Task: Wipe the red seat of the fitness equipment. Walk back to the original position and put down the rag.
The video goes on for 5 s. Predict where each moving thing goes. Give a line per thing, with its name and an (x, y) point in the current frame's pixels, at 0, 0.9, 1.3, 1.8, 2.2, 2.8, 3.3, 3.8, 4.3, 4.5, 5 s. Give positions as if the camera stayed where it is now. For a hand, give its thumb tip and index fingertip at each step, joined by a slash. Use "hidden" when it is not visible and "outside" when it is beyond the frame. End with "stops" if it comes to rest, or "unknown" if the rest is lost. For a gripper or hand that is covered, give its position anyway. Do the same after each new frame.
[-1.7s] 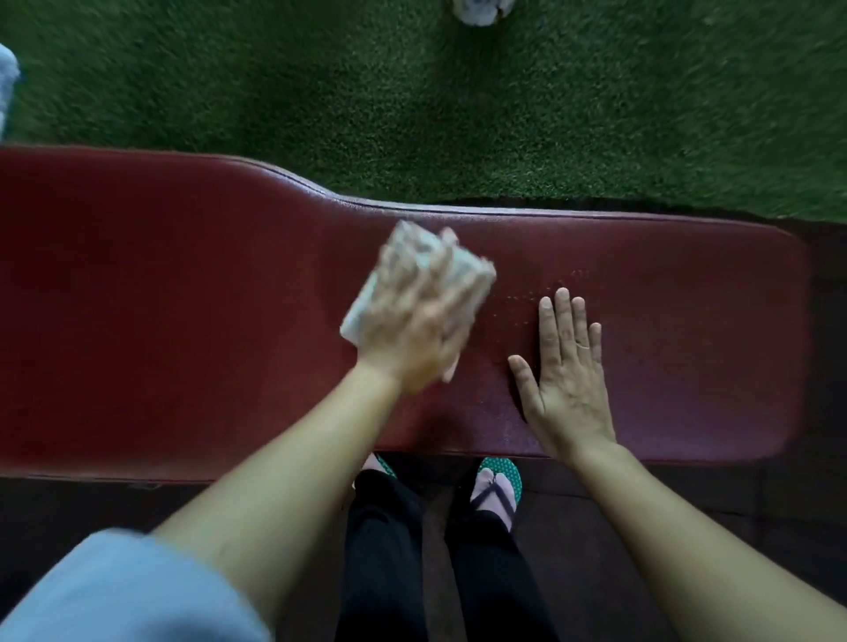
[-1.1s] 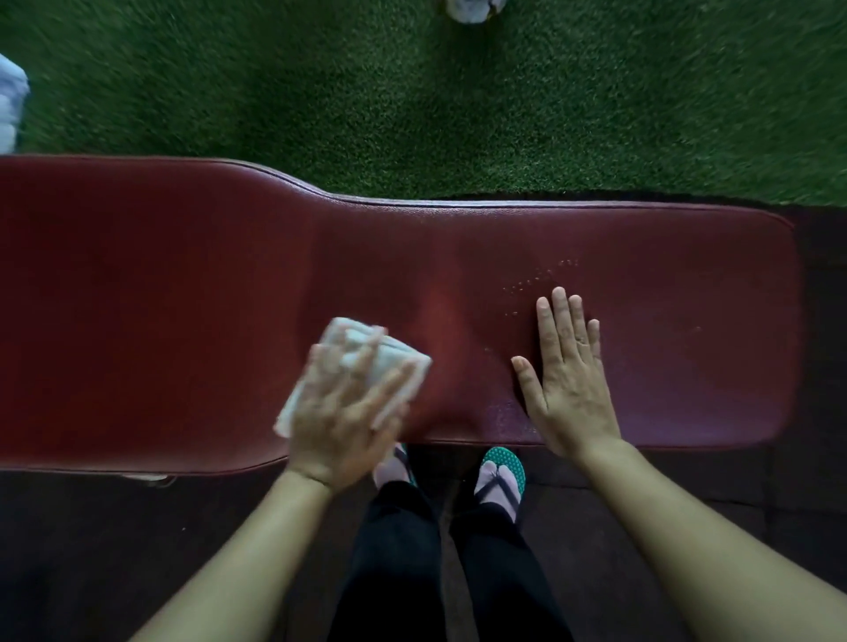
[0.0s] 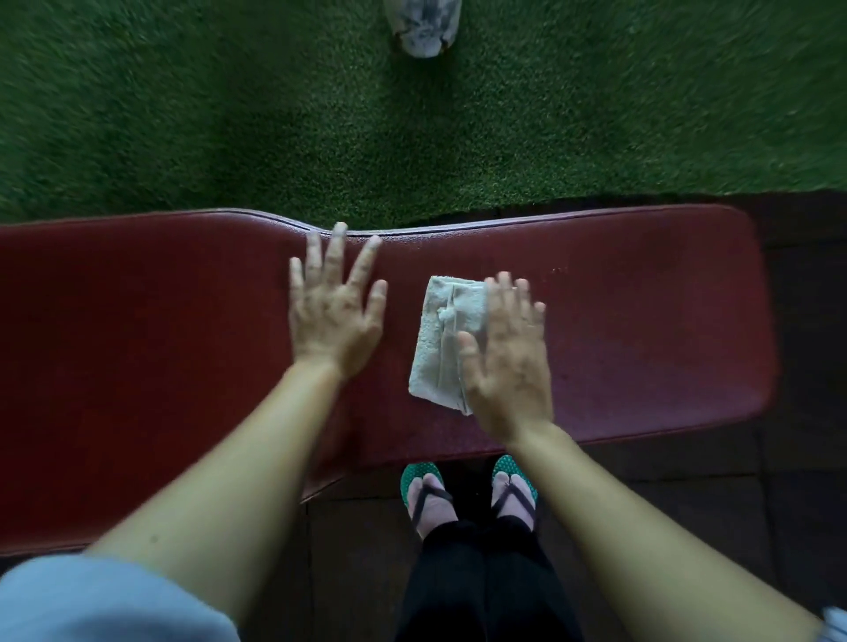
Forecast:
white folded rag: (457, 344) (538, 286) (519, 367) (589, 394) (679, 316) (633, 265) (728, 239) (798, 264) outside outside hidden
left hand: (382, 286)/(372, 242) (368, 283)/(359, 236) (383, 298)/(366, 249) (475, 315)/(462, 265) (526, 265)/(518, 219) (526, 267)/(515, 222) (636, 245)/(608, 207) (675, 243)/(648, 210) outside outside unknown
right hand: (466, 330)/(495, 278) (490, 272)/(512, 229) (470, 369)/(483, 317) (540, 395)/(558, 341) (630, 297)/(669, 255) (581, 266)/(591, 220) (674, 221)/(689, 196) (752, 222)/(763, 217) outside outside unknown

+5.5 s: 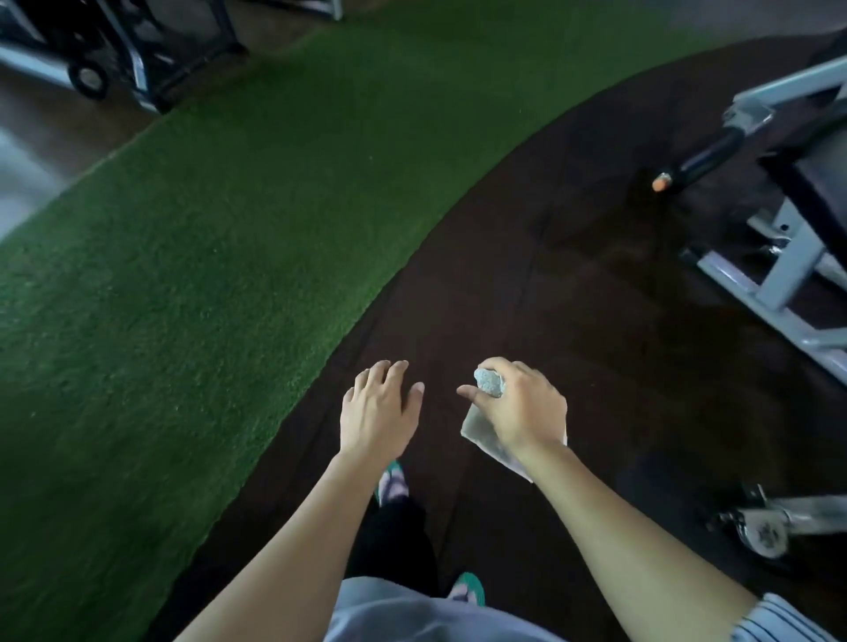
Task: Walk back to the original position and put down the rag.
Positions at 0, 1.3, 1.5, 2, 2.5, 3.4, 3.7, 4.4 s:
white folded rag: (504, 425) outside outside outside outside outside outside outside
left hand: (416, 383)/(403, 361) outside outside outside outside outside outside outside
right hand: (459, 385)/(478, 370) outside outside outside outside outside outside outside

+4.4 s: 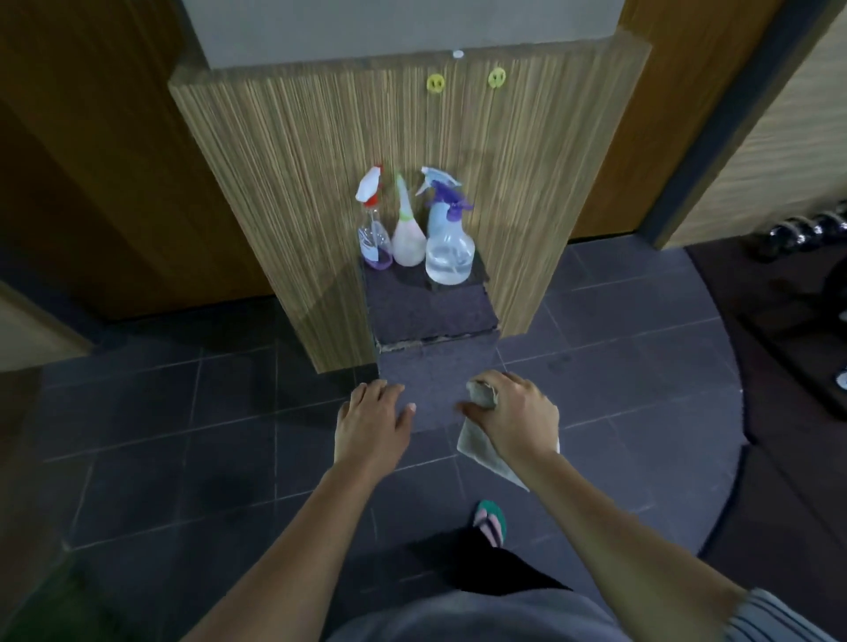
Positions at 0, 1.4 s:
white folded rag: (499, 434) (459, 309)
left hand: (410, 403)/(400, 383) (413, 312)/(402, 304)
right hand: (457, 400)/(472, 383) (430, 310)/(437, 300)

